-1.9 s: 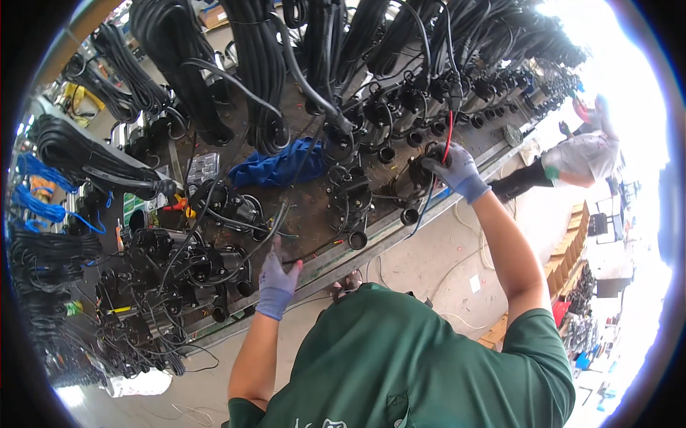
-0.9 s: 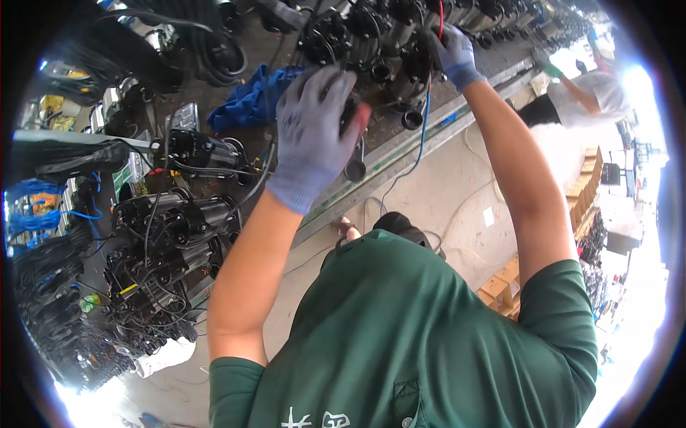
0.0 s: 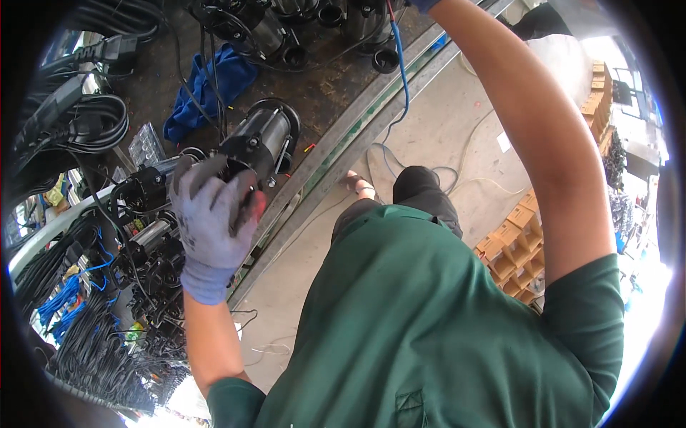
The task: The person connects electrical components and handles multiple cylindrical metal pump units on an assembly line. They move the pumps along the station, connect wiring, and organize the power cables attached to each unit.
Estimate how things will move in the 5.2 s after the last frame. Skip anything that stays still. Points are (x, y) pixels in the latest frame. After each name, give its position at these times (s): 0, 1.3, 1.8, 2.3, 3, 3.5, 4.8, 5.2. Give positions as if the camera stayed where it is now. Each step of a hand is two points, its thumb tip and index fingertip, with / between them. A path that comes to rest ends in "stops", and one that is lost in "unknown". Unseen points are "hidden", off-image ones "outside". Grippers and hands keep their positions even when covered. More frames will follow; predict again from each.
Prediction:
red and blue test lead with socket: (393, 24) (388, 11) outside outside outside outside hidden hidden
black and steel cylindrical pump: (260, 144) (236, 132) stops
left hand: (255, 195)/(246, 173) (204, 104)/(176, 75) (338, 91)/(337, 75) (294, 58)/(308, 48) (336, 84)/(342, 80) unknown

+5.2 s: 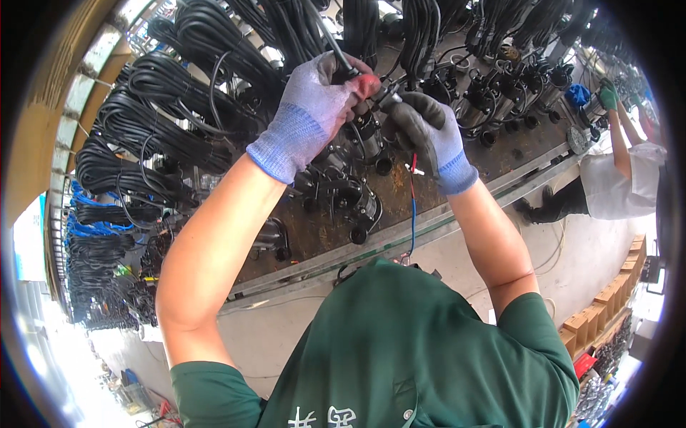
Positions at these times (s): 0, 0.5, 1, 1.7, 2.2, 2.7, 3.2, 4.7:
red and blue test lead with socket: (414, 158) (389, 160) (340, 189) (351, 180) (429, 170) (444, 173) (446, 182) (445, 163)
black power cord with plug: (362, 81) (377, 93) (377, 93) (377, 93) (377, 93) (377, 93) (377, 93) (353, 90)
left hand: (358, 76)/(369, 68) (310, 191)/(315, 177) (308, 201)/(307, 197) (299, 215)/(300, 203) (317, 257)/(318, 251) (365, 262)/(366, 253) (428, 207)/(432, 196) (315, 196)/(320, 177)
right hand: (393, 109)/(384, 107) (371, 158)/(364, 149) (331, 179)/(336, 172) (337, 180)/(344, 174) (415, 165)/(407, 157) (434, 178)/(423, 167) (435, 190)/(424, 182) (443, 170)/(437, 158)

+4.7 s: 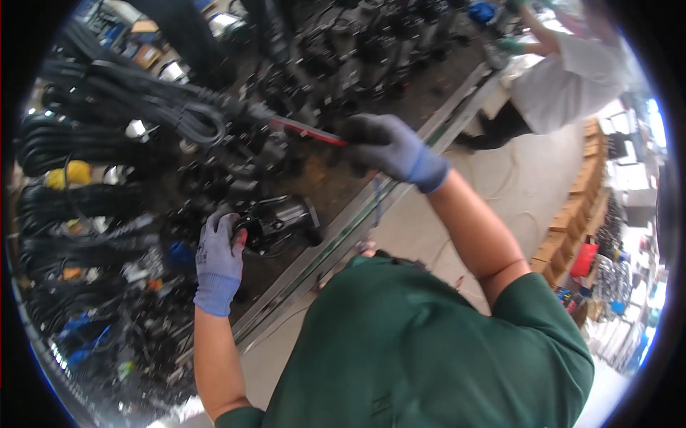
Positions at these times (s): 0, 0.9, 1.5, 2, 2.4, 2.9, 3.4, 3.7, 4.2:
red and blue test lead with socket: (348, 144) (337, 139) (350, 121) (352, 123) (329, 141) (296, 159) (309, 191) (349, 193) (367, 145)
black and steel cylindrical pump: (274, 221) (265, 250) (296, 182) (298, 184) (277, 237) (234, 297) stops
black power cord with plug: (230, 105) (214, 106) (213, 89) (211, 91) (213, 98) (222, 109) (223, 146) (244, 136) hidden
left hand: (234, 238)/(230, 216) (224, 281)/(222, 262) (274, 137)/(257, 133) (270, 133)/(260, 137) (225, 244)/(224, 223) (207, 317)/(200, 304) (240, 284)/(214, 247) (256, 164)/(259, 113) (235, 122)/(220, 80)
right hand: (348, 154)/(337, 142) (335, 150)/(315, 136) (345, 118)/(328, 109) (336, 128)/(317, 113) (295, 131)/(281, 117) (245, 133)/(230, 107) (265, 167)/(268, 163) (277, 165)/(272, 153) (283, 109)/(285, 120)

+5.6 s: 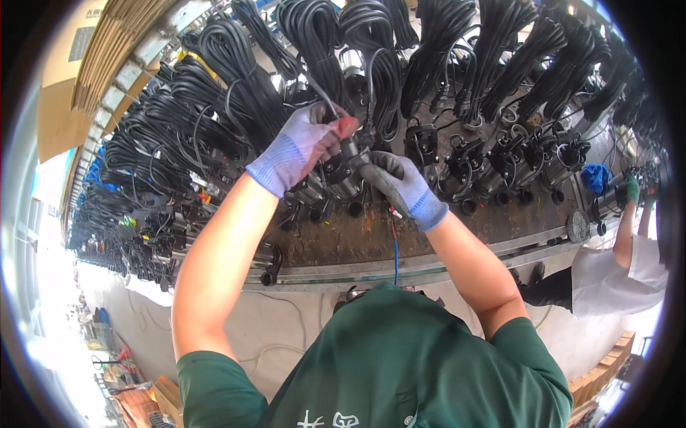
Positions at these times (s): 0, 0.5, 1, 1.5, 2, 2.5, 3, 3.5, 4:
red and blue test lead with socket: (391, 219) (389, 204) (357, 209) (377, 201) (360, 196) (355, 196) (320, 195) (300, 199) (280, 195)
black and steel cylindrical pump: (310, 188) (310, 188) (310, 188) (310, 188) (312, 188) (338, 197) (317, 204) stops
black power cord with plug: (345, 137) (361, 125) (412, 115) (444, 124) stops
left hand: (336, 123)/(342, 115) (336, 132)/(345, 120) (353, 131)/(353, 119) (359, 215)/(360, 203) (333, 226)/(328, 206) (346, 241)/(345, 238) (283, 226)/(281, 217) (248, 224)/(251, 216) (294, 223)/(286, 215)
right hand: (363, 169)/(354, 165) (375, 153)/(366, 151) (377, 148)/(370, 149) (391, 205)/(386, 198) (363, 219)/(353, 207) (363, 212)/(359, 196) (338, 196)/(341, 169) (326, 197)/(319, 177) (298, 193)/(299, 171)

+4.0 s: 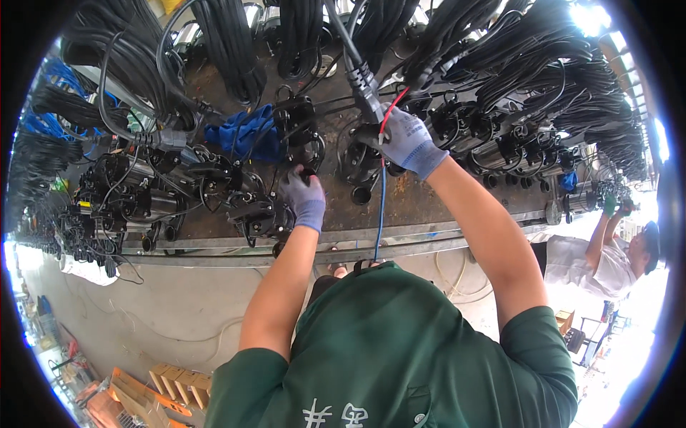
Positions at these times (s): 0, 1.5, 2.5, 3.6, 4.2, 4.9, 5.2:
red and blue test lead with socket: (383, 139) (456, 171) (447, 168) stops
black and steel cylindrical pump: (301, 132) (365, 224) (348, 253) (376, 281) (390, 275) (337, 256) (327, 206)
left hand: (309, 176)/(299, 166) (365, 186)/(345, 164) (302, 290)/(309, 273) (312, 309)/(319, 304) (345, 292)/(346, 284) (330, 318)/(330, 304) (336, 193)/(323, 173)
right hand: (369, 140)/(372, 113) (429, 167)/(423, 159) (413, 255)/(404, 252) (399, 299)/(383, 275) (387, 312)/(400, 281) (363, 254)/(335, 236) (361, 248)/(346, 252)

